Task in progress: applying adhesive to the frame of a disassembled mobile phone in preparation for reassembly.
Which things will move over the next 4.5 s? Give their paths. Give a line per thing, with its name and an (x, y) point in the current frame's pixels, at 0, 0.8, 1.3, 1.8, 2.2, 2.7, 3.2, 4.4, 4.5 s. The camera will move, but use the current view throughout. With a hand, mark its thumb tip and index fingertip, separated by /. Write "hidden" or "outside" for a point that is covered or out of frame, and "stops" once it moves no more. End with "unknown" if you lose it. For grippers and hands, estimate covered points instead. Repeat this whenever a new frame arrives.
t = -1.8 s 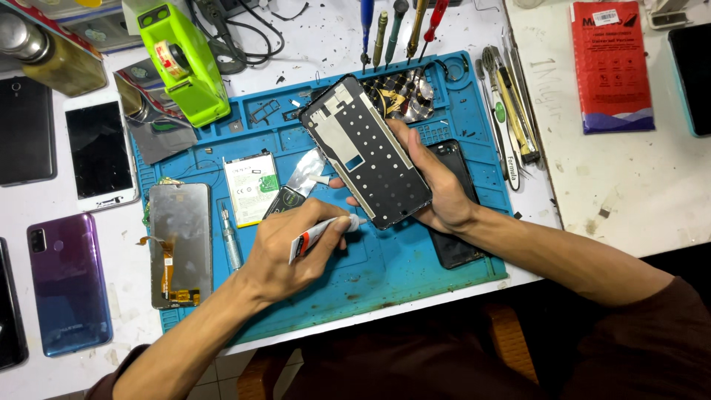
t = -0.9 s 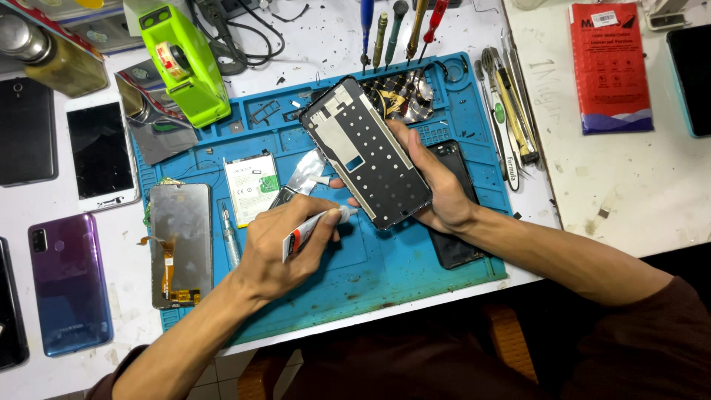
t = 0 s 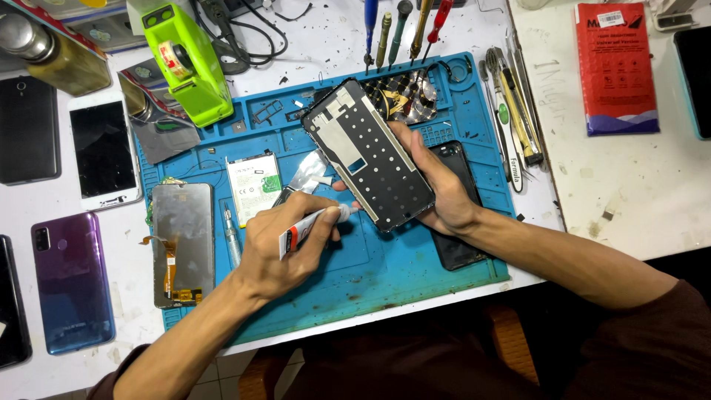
white and red adhesive tube: (311, 227) (314, 226) (313, 225) (310, 223) (309, 223) (309, 222) (312, 225) (303, 218) (301, 217)
left hand: (333, 210)/(340, 212) (332, 210)/(339, 213) (330, 208)/(336, 211) (329, 206)/(336, 208) (328, 205)/(335, 207) (328, 205)/(336, 205) (329, 206)/(338, 205) (320, 197)/(328, 199) (319, 197)/(327, 199)

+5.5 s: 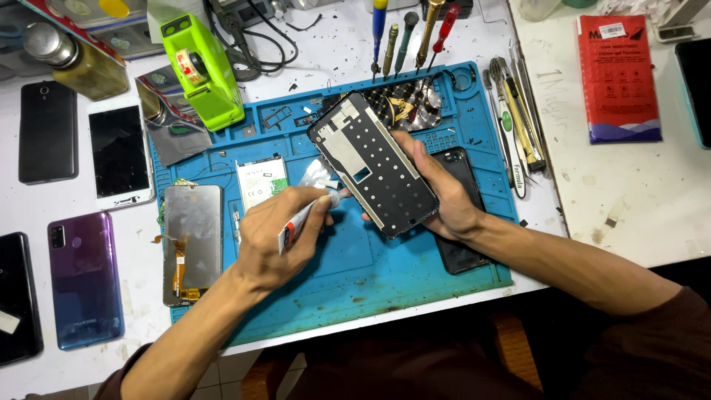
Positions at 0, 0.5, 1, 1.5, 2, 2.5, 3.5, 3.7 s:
black and silver phone frame: (374, 164) (376, 164) (374, 165) (374, 165) (374, 166) (374, 167) (358, 224) (357, 253)
white and red adhesive tube: (306, 216) (301, 212) (301, 213) (301, 211) (297, 210) (292, 207) (196, 148) (210, 151)
left hand: (323, 197)/(332, 198) (320, 193)/(326, 192) (318, 194)/(324, 193) (320, 194)/(326, 193) (314, 191)/(320, 189) (308, 187)/(316, 183) (204, 128)/(214, 132) (220, 131)/(229, 134)
right hand: (420, 140)/(366, 138) (415, 141)/(362, 138) (416, 141)/(362, 138) (416, 142)/(361, 139) (417, 142)/(361, 139) (417, 142)/(362, 139) (389, 162)/(359, 200) (369, 191)/(360, 227)

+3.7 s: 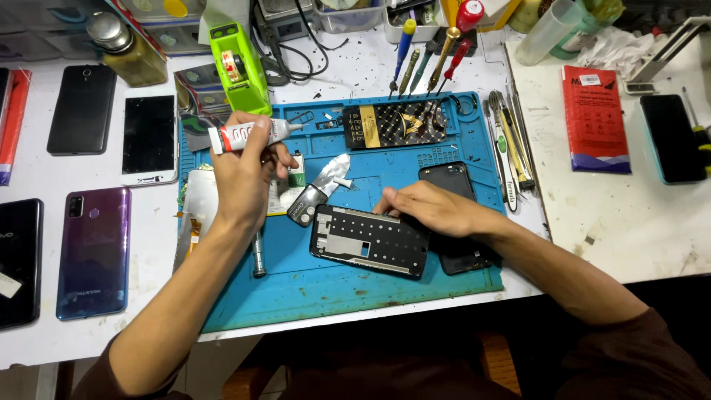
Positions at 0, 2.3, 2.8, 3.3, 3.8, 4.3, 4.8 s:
white and red adhesive tube: (251, 134) (284, 153) (319, 185) (330, 183) (321, 174) (333, 186) (339, 186)
left hand: (263, 118)/(269, 122) (302, 141)/(307, 147) (345, 180)/(349, 174) (341, 177)/(352, 170) (331, 171)/(341, 163) (343, 184)/(352, 176) (348, 187)/(355, 179)
right hand: (386, 185)/(372, 221) outside/(637, 383) (363, 188)/(358, 166) (379, 174)/(375, 177) (414, 139)/(409, 156) (385, 171)/(382, 175) (397, 162)/(388, 171)

